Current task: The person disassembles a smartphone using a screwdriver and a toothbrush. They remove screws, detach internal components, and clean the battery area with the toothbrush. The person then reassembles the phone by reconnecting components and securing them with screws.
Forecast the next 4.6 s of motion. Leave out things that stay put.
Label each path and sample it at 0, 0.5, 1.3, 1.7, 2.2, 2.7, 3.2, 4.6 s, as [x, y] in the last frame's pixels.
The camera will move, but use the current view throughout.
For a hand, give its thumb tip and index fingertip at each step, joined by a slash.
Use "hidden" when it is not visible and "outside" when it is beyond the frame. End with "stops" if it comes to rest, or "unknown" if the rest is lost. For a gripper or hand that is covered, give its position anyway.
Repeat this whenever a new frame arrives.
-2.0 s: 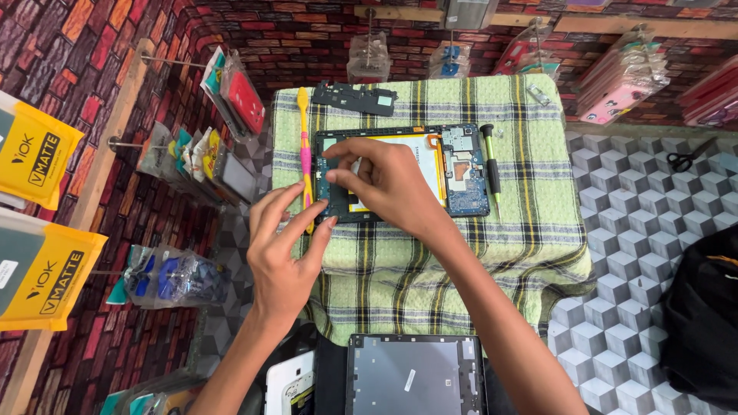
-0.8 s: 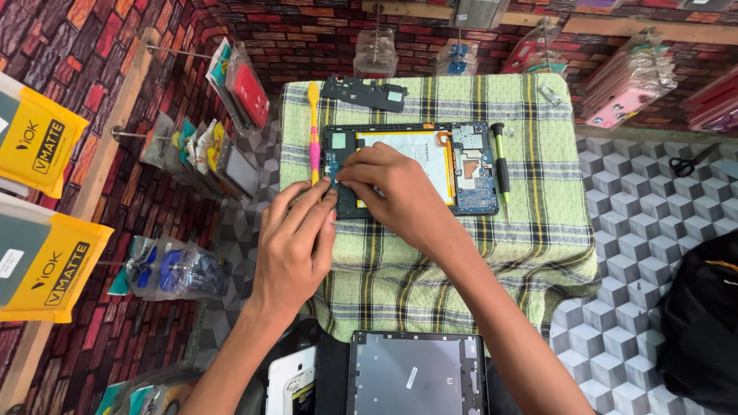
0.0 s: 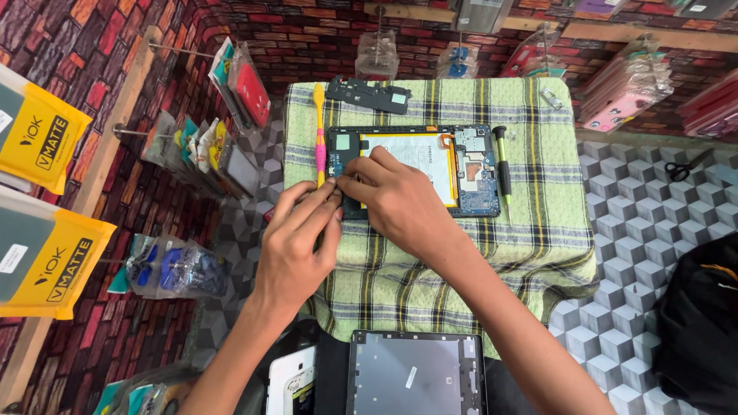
right hand: [371, 197]/[343, 182] [375, 192]/[347, 178] [376, 193]/[348, 178] [378, 193]/[347, 181] [366, 206]/[348, 182] [365, 210]/[356, 191] [380, 183]/[348, 169] [369, 202]/[350, 175]

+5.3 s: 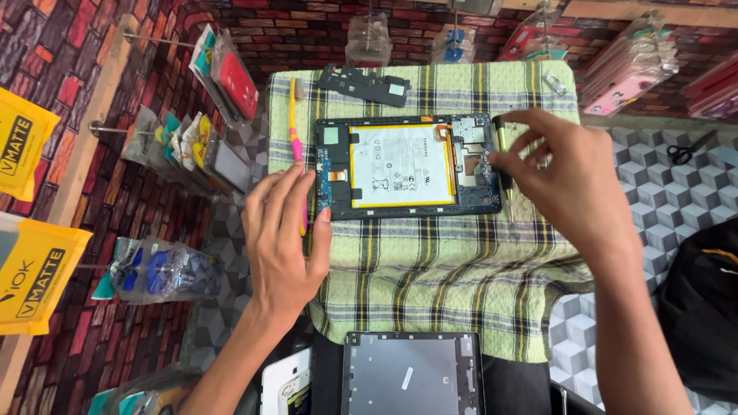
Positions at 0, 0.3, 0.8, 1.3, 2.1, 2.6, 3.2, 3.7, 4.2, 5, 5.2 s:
green and black screwdriver: [504, 165] [500, 162] [587, 80] [574, 85] [503, 84] [369, 76] [371, 70] [444, 21] [450, 27] [437, 40] [436, 41]
black plastic cover plate: [364, 86] [364, 86] [364, 86] [364, 86] [364, 86] [364, 86] [364, 86] [369, 86] [311, 35] [325, 166] [333, 171]
left hand: [323, 212]/[308, 174] [322, 216]/[312, 182] [325, 216]/[315, 185] [328, 217]/[312, 178] [446, 282]/[414, 206] [484, 247]/[437, 166] [462, 236]/[449, 207] [362, 97]/[372, 55] [312, 45]/[302, 6] [325, 186]/[318, 123] [331, 189]/[320, 131]
right hand: [493, 153]/[505, 114] [500, 176]/[518, 110] [577, 95]/[650, 52] [559, 99]/[632, 74] [510, 78]/[568, 39] [366, 76]/[401, 27] [381, 57]/[412, 20] [460, 13]/[496, 5] [469, 21]/[502, 15] [451, 28]/[484, 17] [448, 32]/[481, 17]

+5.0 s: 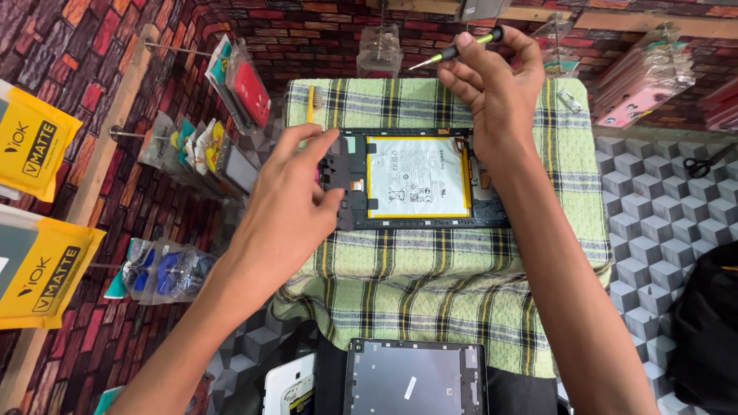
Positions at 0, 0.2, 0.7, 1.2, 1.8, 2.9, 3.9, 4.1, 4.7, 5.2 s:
green and black screwdriver: [453, 51] [452, 52] [443, 59] [435, 63] [432, 67] [426, 75] stops
black plastic cover plate: [340, 175] [348, 180] [360, 173] [357, 176] stops
left hand: [338, 193]/[332, 131] [344, 196]/[335, 139] [364, 179]/[344, 151] [361, 208]/[352, 155] [360, 212]/[355, 154] [350, 187]/[363, 129] [362, 191]/[364, 141] [360, 238]/[370, 135] [355, 216]/[370, 148] [352, 201]/[367, 169]
right hand: [468, 39]/[500, 28] [464, 43]/[497, 29] [454, 48]/[485, 32] [446, 51]/[474, 34] [442, 54]/[473, 37] [433, 63]/[470, 35] [432, 67]/[469, 36] [433, 65]/[468, 35] [432, 66]/[468, 35] [427, 70]/[465, 32]

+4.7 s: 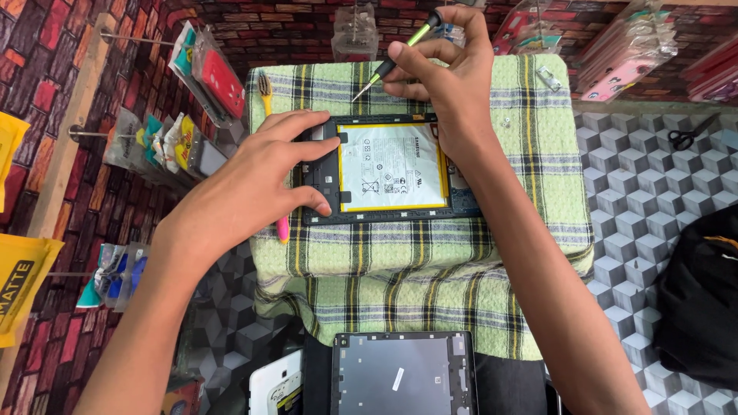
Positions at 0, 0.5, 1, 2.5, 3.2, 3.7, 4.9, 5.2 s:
green and black screwdriver: [393, 60] [389, 63] [376, 69] [354, 77] [352, 78] [352, 77] [349, 72] [332, 67]
left hand: [324, 213]/[337, 140] [321, 197]/[335, 163] [307, 188]/[331, 161] [398, 194]/[345, 175] stops
right hand: [397, 49]/[435, 14] [393, 53]/[431, 10] [383, 61]/[422, 16] [355, 68]/[400, 26] [354, 68]/[397, 27] [354, 69]/[396, 26] [347, 71]/[390, 20] [328, 83]/[350, 10]

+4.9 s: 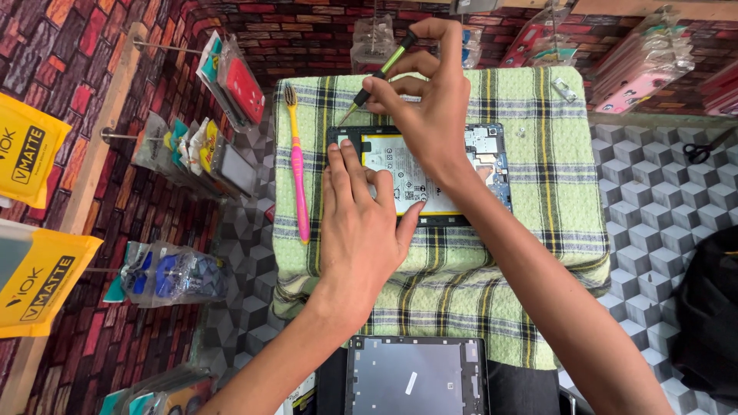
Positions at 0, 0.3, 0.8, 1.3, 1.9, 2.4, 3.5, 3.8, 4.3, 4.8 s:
green and black screwdriver: [374, 82] [359, 77] [317, 81] [313, 97] [319, 77] [320, 83] [327, 86] [320, 91] [332, 91] [331, 90]
left hand: [418, 199]/[367, 180] [418, 200]/[367, 178] [416, 198]/[365, 166] [416, 199]/[365, 168] [416, 199]/[366, 167] [417, 200]/[366, 150] stops
right hand: [371, 80]/[415, 33] [354, 91]/[379, 25] [305, 95]/[306, 33] [323, 104]/[302, 67] [309, 89]/[304, 26] [317, 103]/[316, 48] [325, 98]/[326, 53] [336, 114]/[303, 47] [310, 111]/[330, 48] [313, 108]/[328, 56]

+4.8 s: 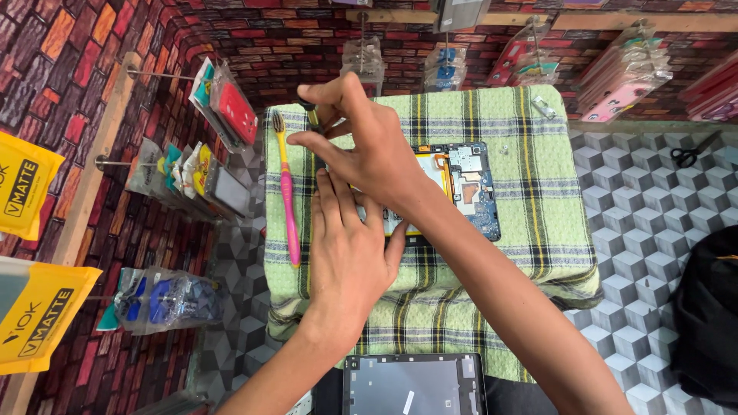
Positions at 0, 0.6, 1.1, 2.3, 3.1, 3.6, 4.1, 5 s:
green and black screwdriver: [315, 122] [317, 119] [315, 119] [330, 114] [329, 116] [327, 109] stops
left hand: [402, 220]/[355, 176] [401, 221]/[356, 176] [401, 220]/[356, 178] [401, 220]/[357, 199] [399, 219]/[355, 200] [346, 390]/[344, 367] [304, 399]/[300, 375] [307, 386]/[295, 374]
right hand: [299, 139]/[311, 90] [299, 135]/[315, 82] [308, 135]/[307, 91] [315, 129]/[339, 75] [311, 131]/[338, 80] [308, 130]/[336, 72] [305, 132]/[329, 68] [306, 132]/[331, 60]

